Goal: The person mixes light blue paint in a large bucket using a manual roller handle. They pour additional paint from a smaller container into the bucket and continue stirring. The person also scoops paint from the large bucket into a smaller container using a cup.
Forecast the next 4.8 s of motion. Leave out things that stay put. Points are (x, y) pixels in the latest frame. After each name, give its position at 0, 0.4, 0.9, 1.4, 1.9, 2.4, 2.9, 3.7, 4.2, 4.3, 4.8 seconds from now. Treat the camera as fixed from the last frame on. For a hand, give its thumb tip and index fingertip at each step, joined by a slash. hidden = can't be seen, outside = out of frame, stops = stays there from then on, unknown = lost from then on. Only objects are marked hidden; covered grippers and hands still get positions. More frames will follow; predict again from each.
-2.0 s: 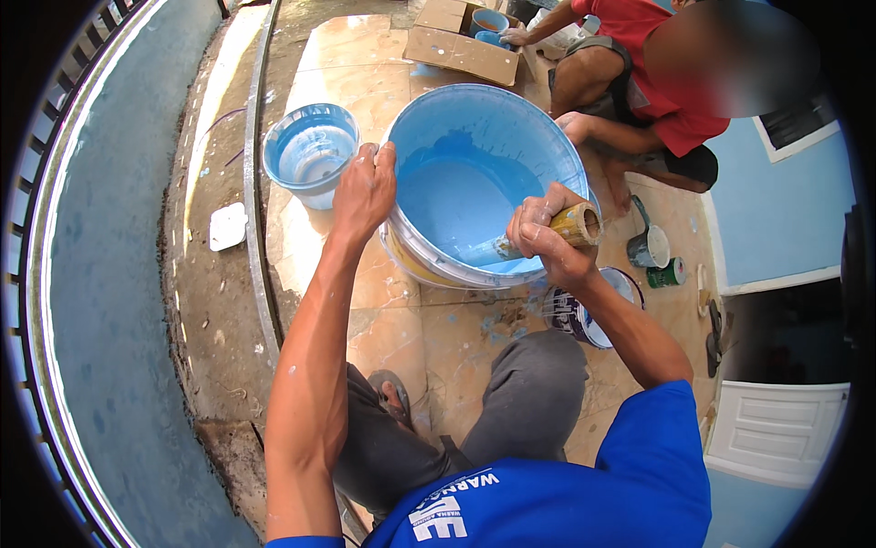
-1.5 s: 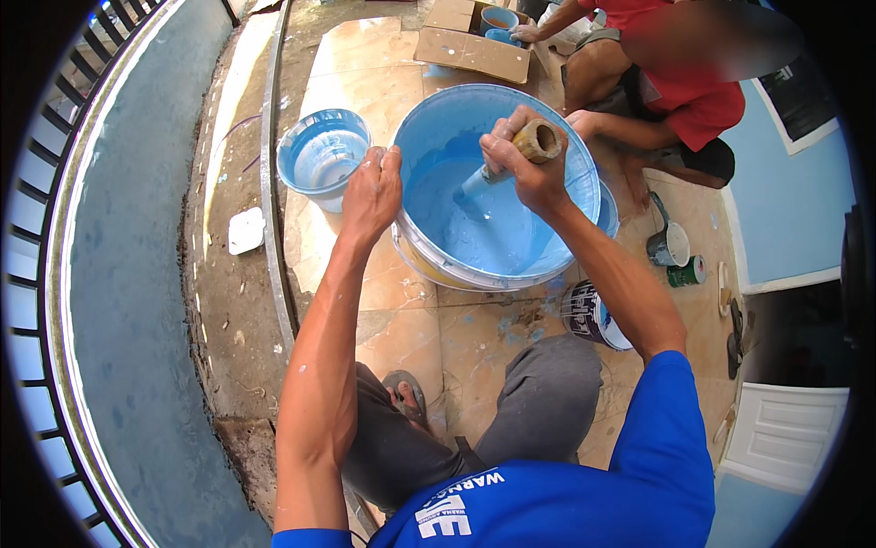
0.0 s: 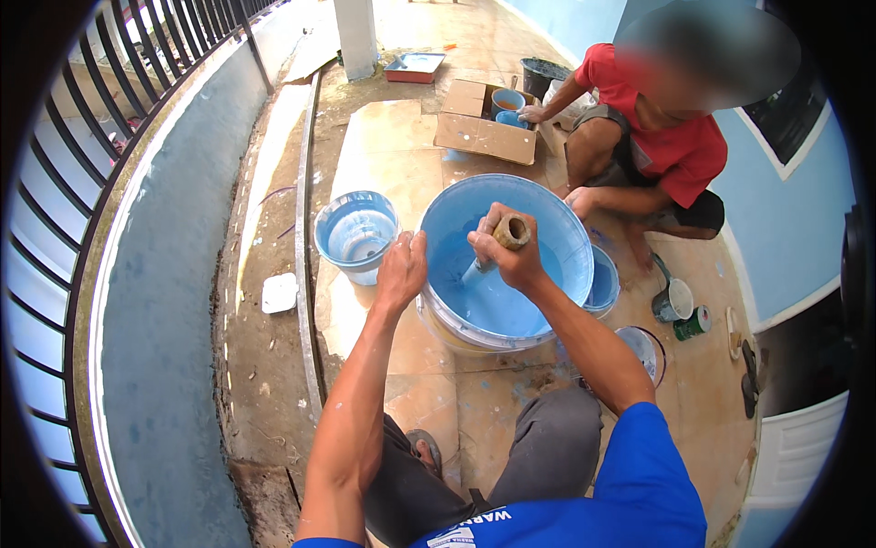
bamboo stirring stick: (493, 251) (554, 303) (513, 229) (544, 309) (511, 314) (553, 306) (506, 284) (549, 305) (487, 303) (487, 293) (496, 277)
right hand: (470, 237)/(487, 244) (548, 286)/(563, 291) (488, 214)/(502, 223) (518, 311)/(538, 313) (512, 296)/(528, 300) (542, 287)/(559, 295) (487, 258)/(505, 264) (526, 300)/(545, 303) (457, 315)/(477, 306) (451, 304)/(474, 296) (452, 274)/(475, 279)

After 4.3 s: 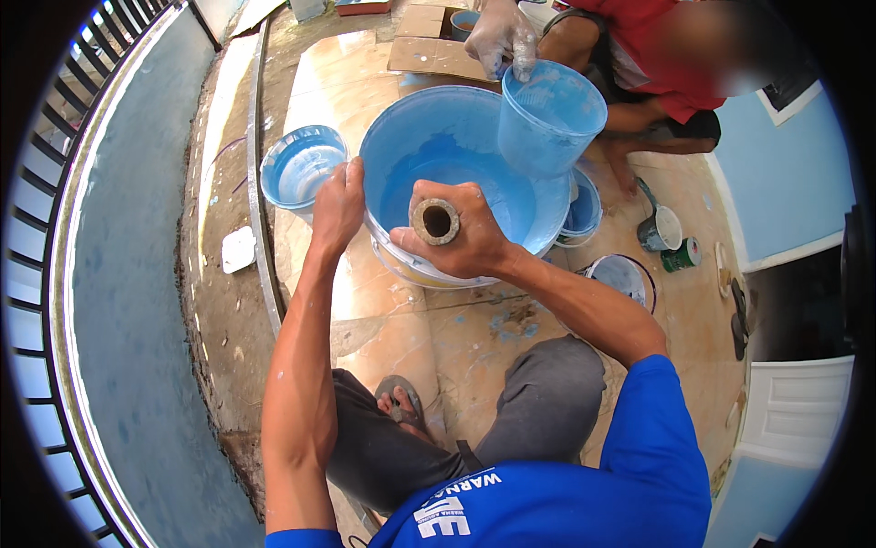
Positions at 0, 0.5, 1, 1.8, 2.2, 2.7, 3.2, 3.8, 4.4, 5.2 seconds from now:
bamboo stirring stick: (437, 221) (443, 200) (486, 207) (467, 198) (448, 215) (423, 142) (446, 204) (486, 197) (455, 196) (466, 200)
left hand: (354, 158)/(356, 172) (346, 160)/(349, 169) (341, 158)/(348, 168) (355, 158)/(359, 169) (364, 157)/(367, 175) (364, 157)/(366, 174) (363, 158)/(365, 174) (357, 155)/(361, 172) (344, 157)/(352, 167) (335, 159)/(344, 166)
right hand: (395, 238)/(421, 226) (387, 201)/(416, 205) (446, 215)/(472, 212) (438, 181)/(463, 190) (408, 216)/(434, 212) (399, 112)/(418, 121) (428, 176)/(452, 180) (438, 205)/(460, 204) (398, 199)/(422, 205) (438, 212)/(456, 207)

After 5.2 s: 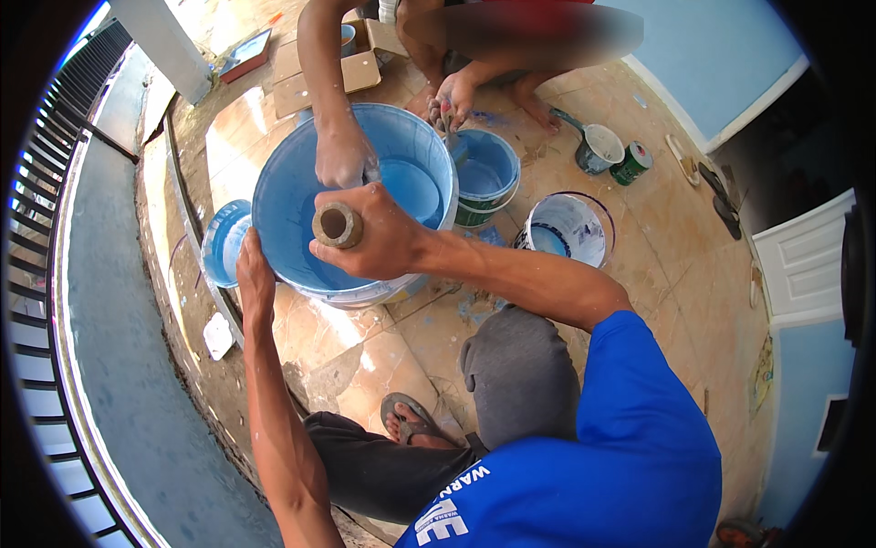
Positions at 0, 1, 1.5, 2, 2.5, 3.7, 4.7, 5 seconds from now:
bamboo stirring stick: (338, 226) (317, 232) (322, 237) (336, 251) (301, 221) (413, 180) (361, 274) (363, 276)
left hand: (247, 230)/(262, 230) (249, 230)/(264, 229) (248, 230)/(264, 230) (249, 230)/(265, 233) (250, 232)/(260, 228) (253, 228)/(270, 232) (239, 235)/(253, 235) (234, 237)/(237, 235)
right hand: (317, 249)/(332, 237) (273, 256)/(295, 249) (295, 260)/(309, 250) (299, 273)/(309, 258) (263, 235)/(279, 227) (355, 175)/(379, 179) (348, 296)/(358, 254) (367, 292)/(370, 259)

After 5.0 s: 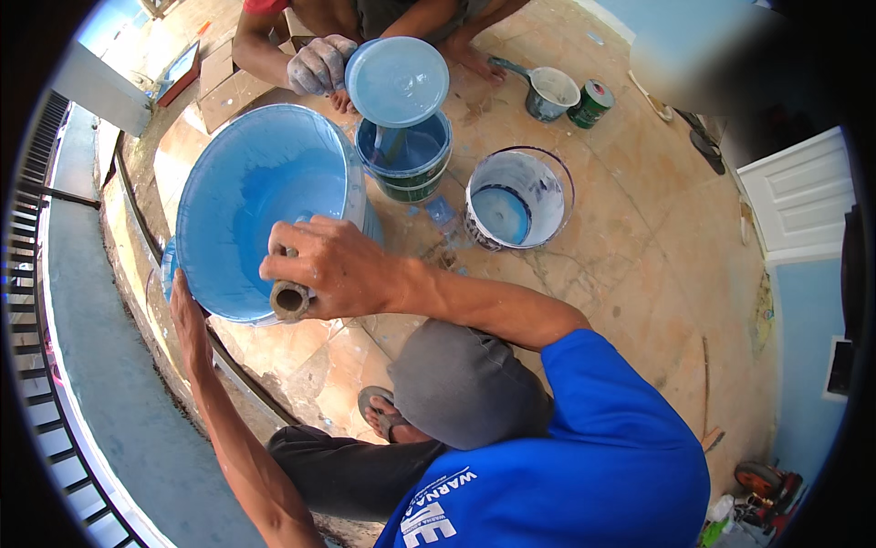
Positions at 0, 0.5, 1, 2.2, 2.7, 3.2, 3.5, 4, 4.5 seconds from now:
bamboo stirring stick: (292, 288) (276, 280) (264, 283) (279, 274) stops
purple Vinalex paint pail: (513, 200) (513, 200) (513, 200) (516, 200) (502, 233) (499, 226) (498, 227) (487, 222) (499, 225)
left hand: (175, 274)/(183, 267) (232, 323)/(202, 282) (258, 336)/(228, 292) (265, 354)/(219, 300) (211, 370)/(160, 342) (190, 387)/(155, 362) (190, 389)/(161, 363) (204, 386)/(179, 358) (199, 374)/(176, 354)
right hand: (286, 311)/(277, 279) (270, 321)/(252, 299) (278, 336)/(254, 303) (556, 218)/(559, 206) (545, 256)/(551, 229) (545, 250)/(552, 220) (543, 250)/(550, 220) (544, 235)/(551, 206) (571, 222)/(571, 194)

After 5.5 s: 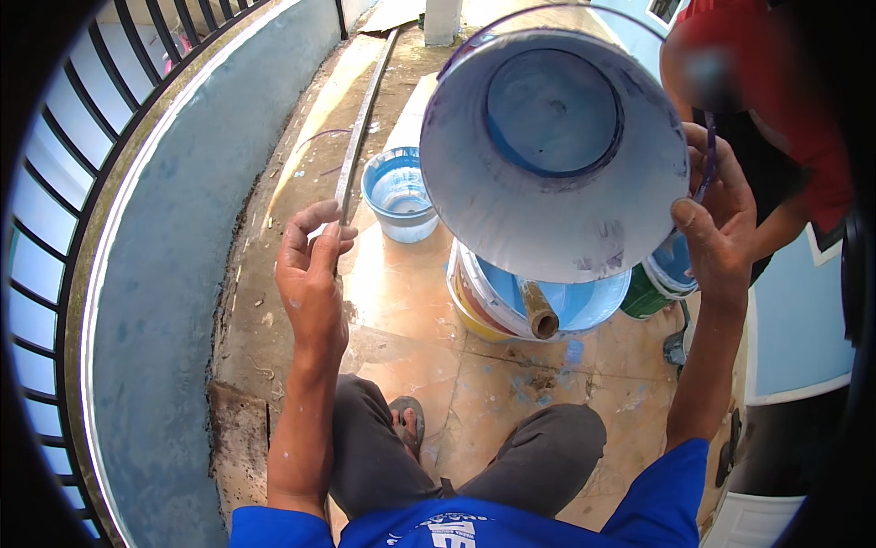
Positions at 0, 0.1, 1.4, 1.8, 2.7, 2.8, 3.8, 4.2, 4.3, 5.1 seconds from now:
purple Vinalex paint pail: (553, 151) (545, 147) (596, 132) (592, 137) (593, 154) (593, 159) (688, 210) (663, 284) (642, 292) (614, 291)
left hand: (330, 228)/(333, 208) (328, 230)/(331, 209) (370, 233)/(366, 210) (378, 233)/(374, 211) (378, 234)/(375, 213) (379, 235)/(377, 214) (379, 233)/(382, 214) (390, 240)/(390, 222) (399, 244)/(399, 227) (464, 218)/(456, 193)
right hand: (677, 213)/(678, 130) (646, 207)/(653, 134) (620, 233)/(626, 191) (620, 235)/(632, 196) (608, 255)/(609, 217) (606, 255)/(606, 220) (725, 244)/(723, 231) (673, 310)/(675, 310) (649, 313)/(651, 314) (571, 392)/(573, 389)

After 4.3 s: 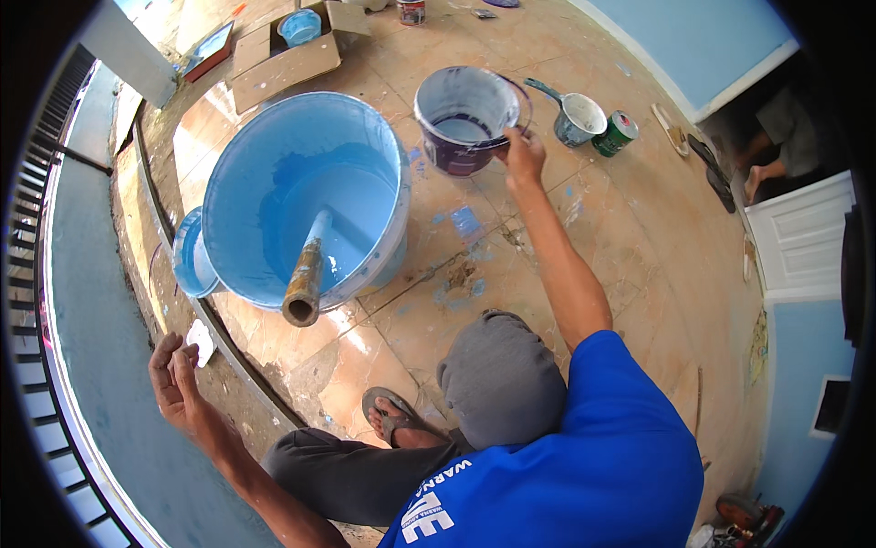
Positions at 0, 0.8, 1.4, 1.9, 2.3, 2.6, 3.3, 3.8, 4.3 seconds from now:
bamboo stirring stick: (309, 264) (309, 264) (309, 264) (309, 264) (309, 264) (309, 264) (309, 264) (325, 271) (239, 236)
purple Vinalex paint pail: (465, 119) (440, 143) stops
small blue plastic scoop cup: (300, 27) (300, 27) (300, 27) (300, 27) (299, 32) (300, 18) (246, 32) (249, 124) (287, 183)
left hand: (179, 355)/(175, 336) (231, 245)/(219, 227) (233, 267)/(217, 239) (204, 294)/(203, 294) (206, 307)/(213, 315) (204, 284)/(216, 288) (210, 251)/(199, 246) (350, 326)/(295, 279) (228, 249)/(200, 235)
right hand: (503, 127)/(509, 125) (494, 262)/(497, 255) (473, 156)/(474, 161) (369, 41)/(376, 41) (321, 32)/(328, 32) (324, 25)/(324, 26) outside (300, 56)/(287, 60) (309, 144)/(296, 145)

